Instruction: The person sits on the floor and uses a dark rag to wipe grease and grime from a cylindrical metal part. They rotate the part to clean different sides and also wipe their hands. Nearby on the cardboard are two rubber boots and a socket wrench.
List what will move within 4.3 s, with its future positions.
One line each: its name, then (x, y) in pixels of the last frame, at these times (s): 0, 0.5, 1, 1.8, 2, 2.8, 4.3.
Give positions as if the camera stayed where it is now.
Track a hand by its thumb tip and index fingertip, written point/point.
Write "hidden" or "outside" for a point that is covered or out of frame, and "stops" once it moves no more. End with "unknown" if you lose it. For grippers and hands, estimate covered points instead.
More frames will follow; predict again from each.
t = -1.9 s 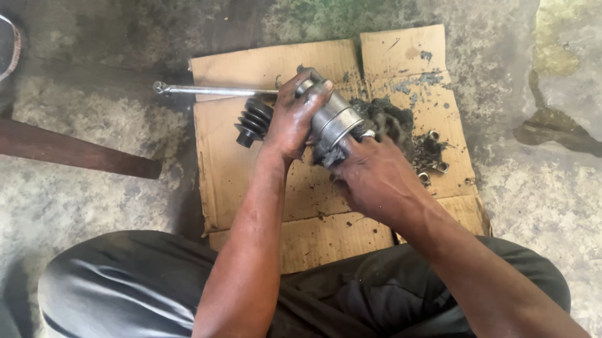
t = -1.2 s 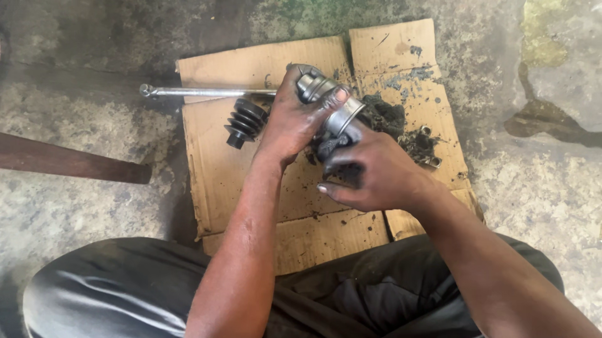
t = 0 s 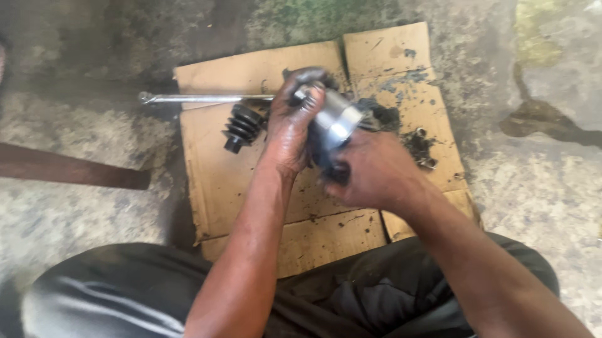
cylindrical metal joint housing: (331, 113) (314, 105) (276, 99) (274, 98) (279, 100) (275, 97) (343, 121)
dark greasy rag: (329, 158) (327, 171) (373, 148) (375, 152) (379, 140) (393, 141) (356, 154)
left hand: (328, 88)/(323, 67) (306, 79)/(296, 67) (239, 64)/(250, 67) (239, 68)/(251, 64) (245, 72)/(255, 67) (240, 68)/(251, 65) (340, 94)/(323, 90)
right hand: (333, 186)/(342, 171) (368, 167)/(358, 162) (409, 92)/(412, 90) (420, 130)/(408, 127) (417, 105)/(408, 96) (435, 121)/(439, 110) (342, 119)/(354, 115)

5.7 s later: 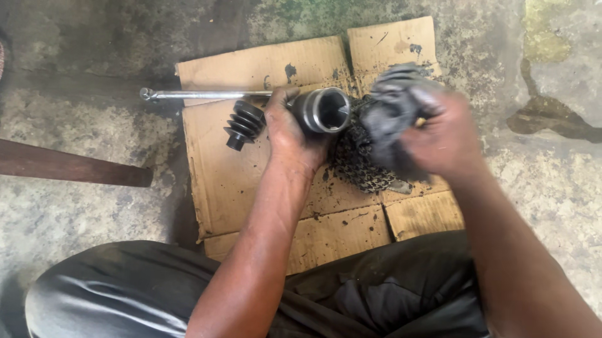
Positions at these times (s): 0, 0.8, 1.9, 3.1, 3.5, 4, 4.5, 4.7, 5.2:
cylindrical metal joint housing: (321, 111) (345, 112) (370, 108) (316, 91) (313, 93) (322, 98) (353, 109) (357, 113) (358, 118)
dark greasy rag: (395, 117) (389, 119) (370, 146) (392, 128) (387, 128) (399, 121) (375, 143) (375, 146) (371, 151)
left hand: (294, 92)/(309, 95) (325, 79)/(329, 86) (369, 96)/(352, 88) (291, 55)/(316, 68) (289, 58)/(311, 73) (299, 63)/(317, 77) (344, 78)/(341, 90) (348, 82)/(345, 96) (351, 81)/(351, 102)
right hand: (378, 118)/(379, 104) (395, 122)/(380, 88) (369, 94)/(388, 72) (433, 135)/(437, 90) (425, 114)/(426, 100) (421, 92)/(414, 91) (375, 103)/(401, 71) (371, 114)/(388, 83) (371, 124)/(382, 82)

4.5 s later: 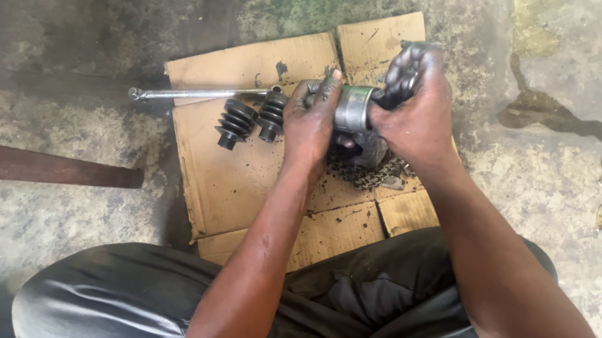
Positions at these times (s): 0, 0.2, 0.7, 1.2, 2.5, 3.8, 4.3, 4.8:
cylindrical metal joint housing: (346, 107) (350, 111) (351, 116) (336, 108) (364, 125) (353, 121) (351, 116) (308, 92)
dark greasy rag: (369, 141) (369, 143) (365, 149) (392, 124) (357, 166) (352, 165) (350, 161) (386, 134)
left hand: (336, 76)/(333, 88) (340, 80)/(338, 94) (343, 79)/(344, 100) (309, 69)/(324, 84) (368, 91)/(354, 111) (357, 97)/(339, 99) (348, 86)/(333, 97) (277, 52)/(320, 80)
right hand: (367, 100)/(393, 68) (364, 112)/(380, 81) (364, 122)/(374, 79) (415, 100)/(412, 99) (347, 115)/(379, 86) (343, 118)/(373, 84) (348, 119)/(377, 78) (427, 79)/(425, 76)

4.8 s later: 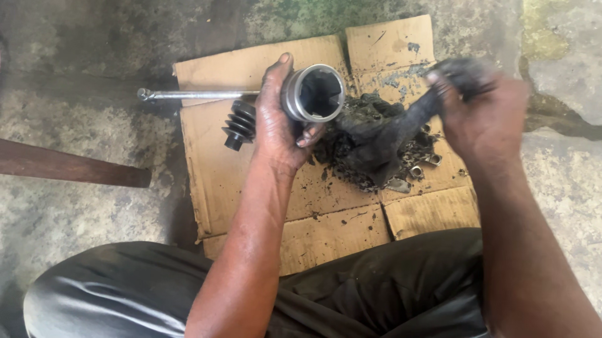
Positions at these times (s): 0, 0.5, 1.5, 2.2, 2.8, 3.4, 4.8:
cylindrical metal joint housing: (313, 94) (325, 89) (322, 113) (275, 86) (289, 95) (325, 109) (289, 90)
dark greasy rag: (390, 136) (392, 118) (326, 153) (339, 145) (344, 155) (356, 149) (324, 159)
left hand: (283, 54)/(325, 82) (291, 56)/(335, 78) (311, 74)/(317, 95) (246, 43)/(282, 72) (264, 54)/(291, 73) (305, 71)/(322, 86) (258, 51)/(281, 70)
right hand: (432, 82)/(431, 78) (449, 80)/(459, 76) (353, 163)/(344, 149) (390, 169)/(390, 151) (358, 150)/(358, 150) (362, 145)/(352, 96) (378, 139)/(366, 124)

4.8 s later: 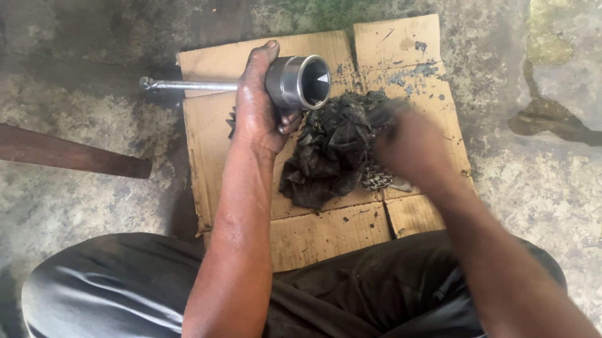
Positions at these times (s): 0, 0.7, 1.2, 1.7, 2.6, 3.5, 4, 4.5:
cylindrical metal joint housing: (298, 83) (298, 89) (340, 115) (330, 108) (317, 89) (283, 76) (294, 89) (312, 91)
dark greasy rag: (329, 155) (337, 147) (327, 165) (322, 160) (354, 144) (358, 143) (347, 153) (357, 140)
left hand: (269, 41)/(291, 62) (276, 43)/(300, 71) (335, 80)/(334, 95) (317, 71)/(321, 91) (288, 40)/(328, 73) (255, 33)/(302, 64) (264, 37)/(299, 81) (289, 45)/(313, 68)
right hand: (385, 136)/(373, 120) (394, 112)/(381, 130) (358, 166)/(356, 129) (368, 139)/(359, 116) (387, 120)/(379, 104) (436, 120)/(436, 87) (351, 128)/(351, 126) (360, 169)/(361, 141)

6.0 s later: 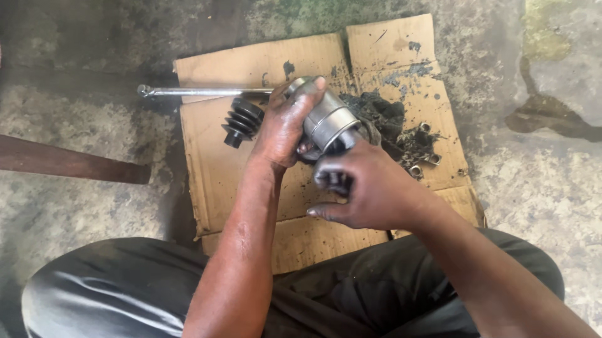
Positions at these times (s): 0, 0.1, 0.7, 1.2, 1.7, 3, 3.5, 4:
cylindrical metal joint housing: (325, 117) (325, 115) (330, 125) (336, 109) (337, 107) (345, 96) (345, 94) (293, 81)
dark greasy rag: (337, 167) (329, 168) (325, 164) (332, 182) (330, 177) (330, 179) (341, 175) (360, 146)
left hand: (319, 84)/(314, 81) (318, 83)/(311, 83) (345, 100)/(327, 99) (336, 93)/(338, 84) (341, 108)/(333, 85) (343, 107)/(327, 54) (332, 92)/(329, 56) (245, 62)/(301, 62)
right hand: (315, 215)/(327, 193) (307, 211)/(314, 187) (328, 180)/(334, 179) (335, 205)/(339, 184) (320, 196)/(323, 174) (335, 170)/(344, 155) (356, 151)/(368, 139) (362, 127)/(368, 87)

